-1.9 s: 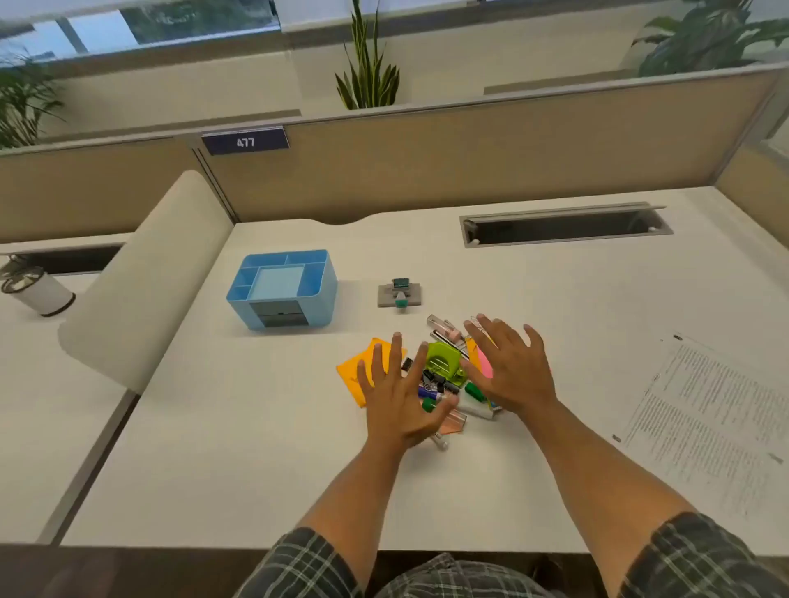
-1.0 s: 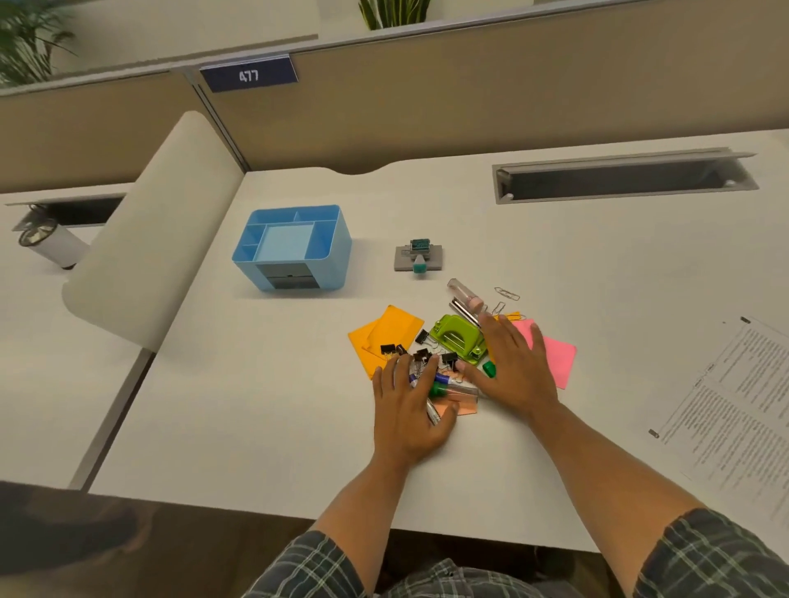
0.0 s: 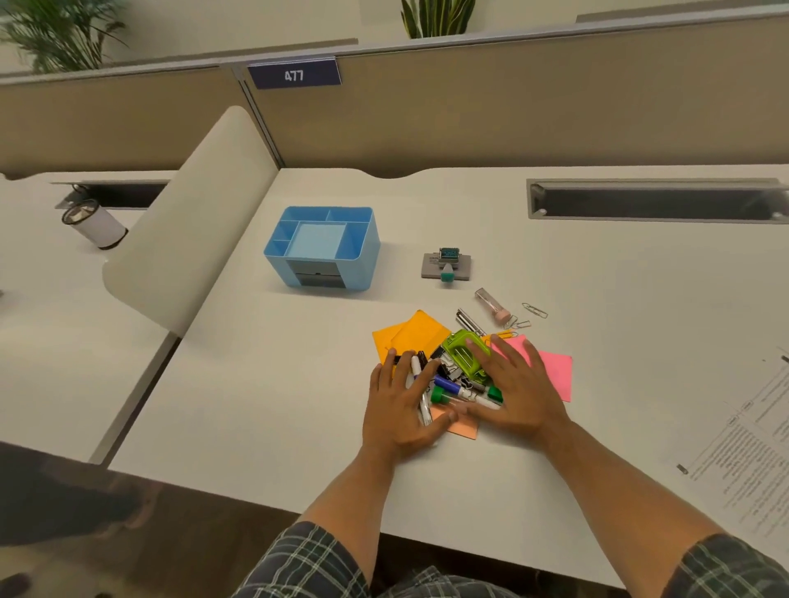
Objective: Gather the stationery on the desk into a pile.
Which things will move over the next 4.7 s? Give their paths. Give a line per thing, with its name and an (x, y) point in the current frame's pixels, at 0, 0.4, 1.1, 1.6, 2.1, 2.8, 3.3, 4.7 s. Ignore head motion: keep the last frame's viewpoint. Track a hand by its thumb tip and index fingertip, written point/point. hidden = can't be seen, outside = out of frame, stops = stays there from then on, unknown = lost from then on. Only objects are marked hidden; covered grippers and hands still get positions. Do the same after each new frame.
pile of sticky notes, markers and clips: (456, 370) (444, 370) (401, 374) (367, 377) (333, 373) (297, 361) (288, 358) (285, 362)
left hand: (453, 407)/(435, 356) (439, 405)/(424, 356) (389, 410)/(374, 364) (351, 408)/(335, 366) (314, 402)/(300, 364) (291, 389)/(268, 354) (281, 381)/(258, 349) (270, 403)/(247, 375)
right hand: (462, 401)/(472, 339) (449, 402)/(456, 341) (400, 406)/(405, 346) (369, 406)/(368, 350) (335, 402)/(332, 346) (292, 388)/(295, 334) (281, 384)/(286, 329) (310, 387)/(316, 346)

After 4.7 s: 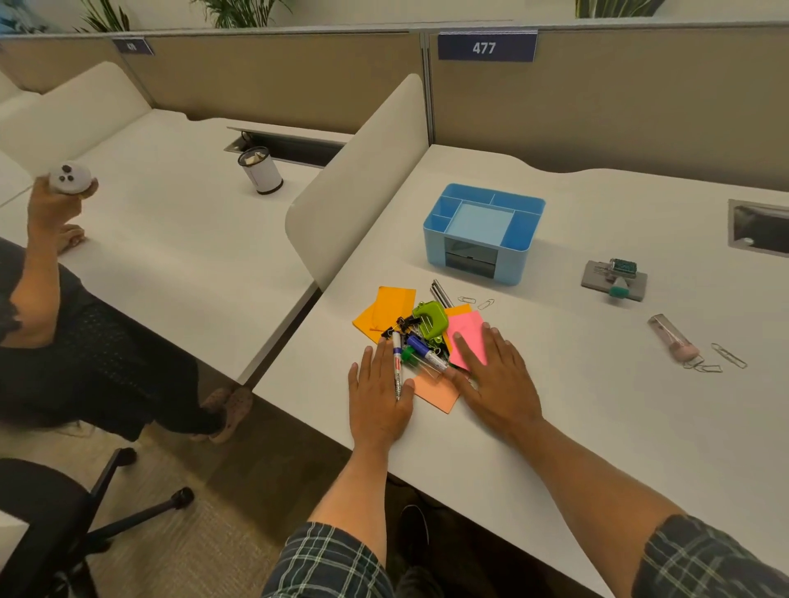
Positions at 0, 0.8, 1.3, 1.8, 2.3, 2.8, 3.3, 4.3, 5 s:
small clear tube with pink cap: (674, 339) (674, 339) (674, 339) (674, 339) (660, 326) (641, 340) (598, 348) hidden hidden
left hand: (408, 375)/(388, 341) (401, 367)/(383, 341) (557, 382)/(551, 350) (670, 420)/(680, 344) (677, 408)/(698, 341) (649, 398)/(644, 382) (580, 402)/(595, 390) (455, 354)/(465, 314) (401, 332)/(411, 292)
right hand: (453, 371)/(463, 331) (440, 384)/(448, 340) (580, 366)/(582, 345) (693, 388)/(732, 365) (691, 369)/(709, 338) (679, 371)/(674, 350) (657, 374)/(653, 340) (498, 372)/(512, 326) (458, 369)/(459, 315)

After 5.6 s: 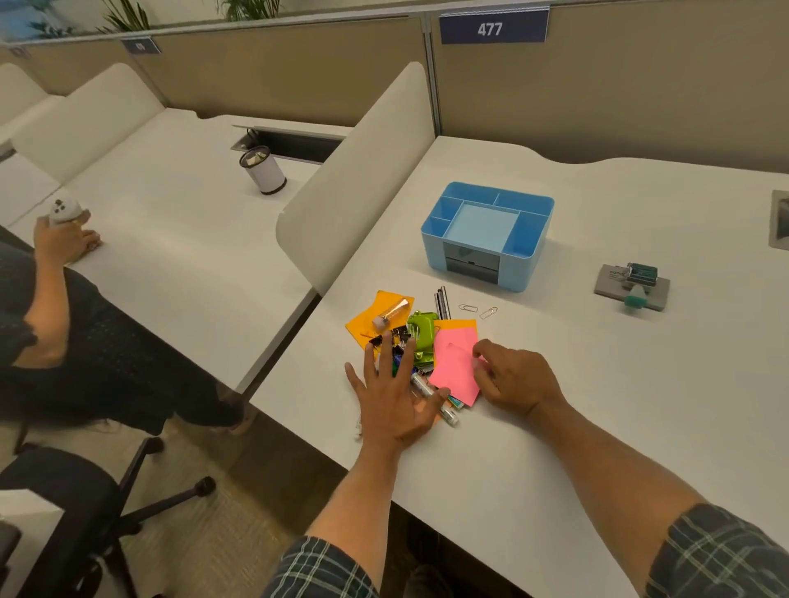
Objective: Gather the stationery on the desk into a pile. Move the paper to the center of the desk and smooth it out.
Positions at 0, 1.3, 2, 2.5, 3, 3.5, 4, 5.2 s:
left hand: (443, 384)/(410, 339) (417, 380)/(388, 348) (410, 379)/(376, 354) (411, 378)/(380, 352) (422, 384)/(410, 353) (592, 400)/(572, 399) outside outside
right hand: (482, 365)/(482, 358) (449, 348)/(459, 301) (427, 352)/(450, 309) (417, 358)/(444, 314) (467, 354)/(467, 330) (628, 401)/(634, 406) outside outside

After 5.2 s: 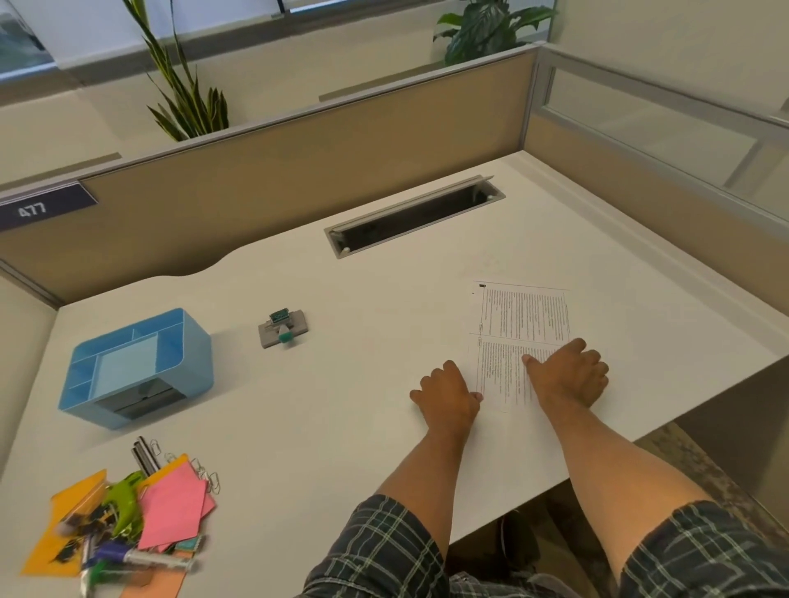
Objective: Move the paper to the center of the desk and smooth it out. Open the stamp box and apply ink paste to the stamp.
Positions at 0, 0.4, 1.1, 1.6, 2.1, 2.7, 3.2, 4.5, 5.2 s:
printed paper sheet: (523, 345) (520, 345) (515, 345) (469, 333) (386, 375) (369, 401) stops
left hand: (479, 395)/(451, 379) (477, 398)/(454, 380) (477, 401)/(453, 378) (467, 376)/(404, 342) (351, 387)/(327, 361) (335, 420)/(314, 390) (361, 442)/(323, 392) (319, 401)/(301, 381) (275, 347)/(251, 324)
right hand: (525, 360)/(576, 357) (527, 361)/(576, 360) (529, 362)/(537, 358) (491, 342)/(504, 324) (415, 374)/(429, 346) (413, 402)/(377, 360) (397, 405)/(390, 367) (370, 380)/(367, 365) (284, 342)/(280, 322)

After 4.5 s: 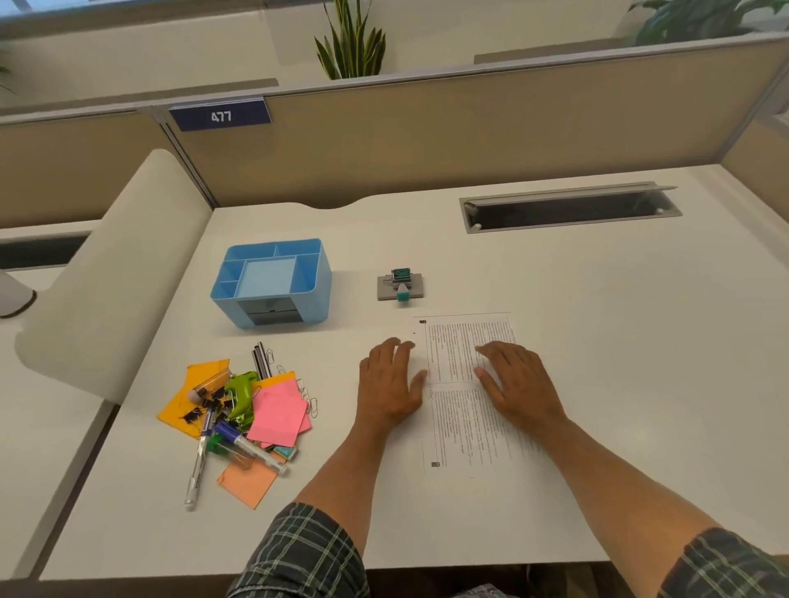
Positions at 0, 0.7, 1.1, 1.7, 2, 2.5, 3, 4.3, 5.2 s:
teal-handled stamp: (402, 284) (402, 284) (401, 279) (431, 261) (446, 254) (427, 259) (425, 258) (411, 262) hidden
left hand: (425, 370)/(412, 344) (390, 303)/(373, 273) (387, 299)/(376, 276) (386, 300)/(378, 277) (386, 300)/(378, 278) (384, 301)/(378, 278) (380, 302)/(377, 278) (387, 300)/(374, 279) (387, 300)/(373, 280)
right hand: (483, 368)/(482, 351) (404, 301)/(403, 281) (391, 295)/(392, 287) (434, 258)/(431, 265) (434, 256)/(428, 258) (417, 300)/(415, 268) (419, 294)/(415, 267) (409, 245)/(416, 267) (368, 270)/(396, 270)

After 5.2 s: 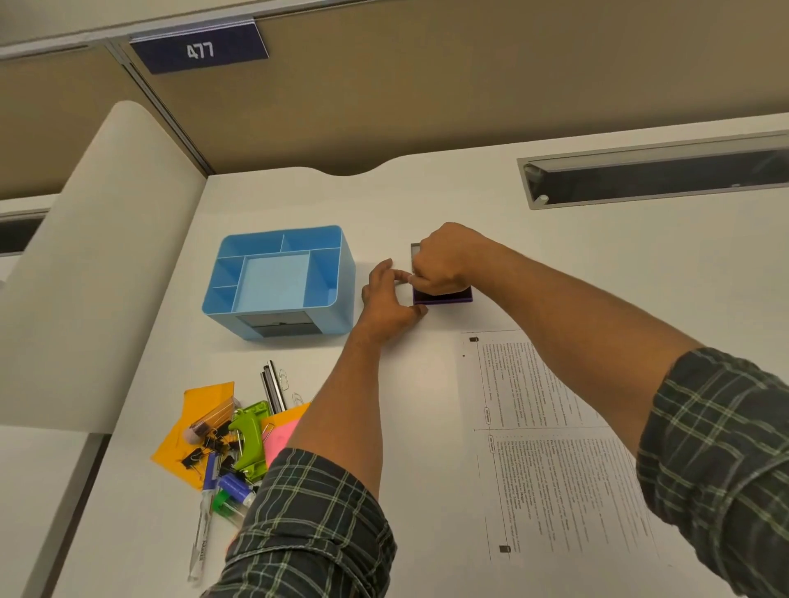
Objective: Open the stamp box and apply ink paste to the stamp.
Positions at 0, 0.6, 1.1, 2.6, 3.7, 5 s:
teal-handled stamp: hidden hidden hidden hidden (469, 233) (474, 205)
grey ink pad box: (441, 293) (440, 292) (439, 294) (425, 294) (439, 280) (440, 281)
right hand: (405, 269)/(443, 271) (402, 267)/(429, 265) (408, 264)/(432, 264) (410, 257)/(405, 246) (488, 202)/(478, 229) (451, 226)/(459, 206)

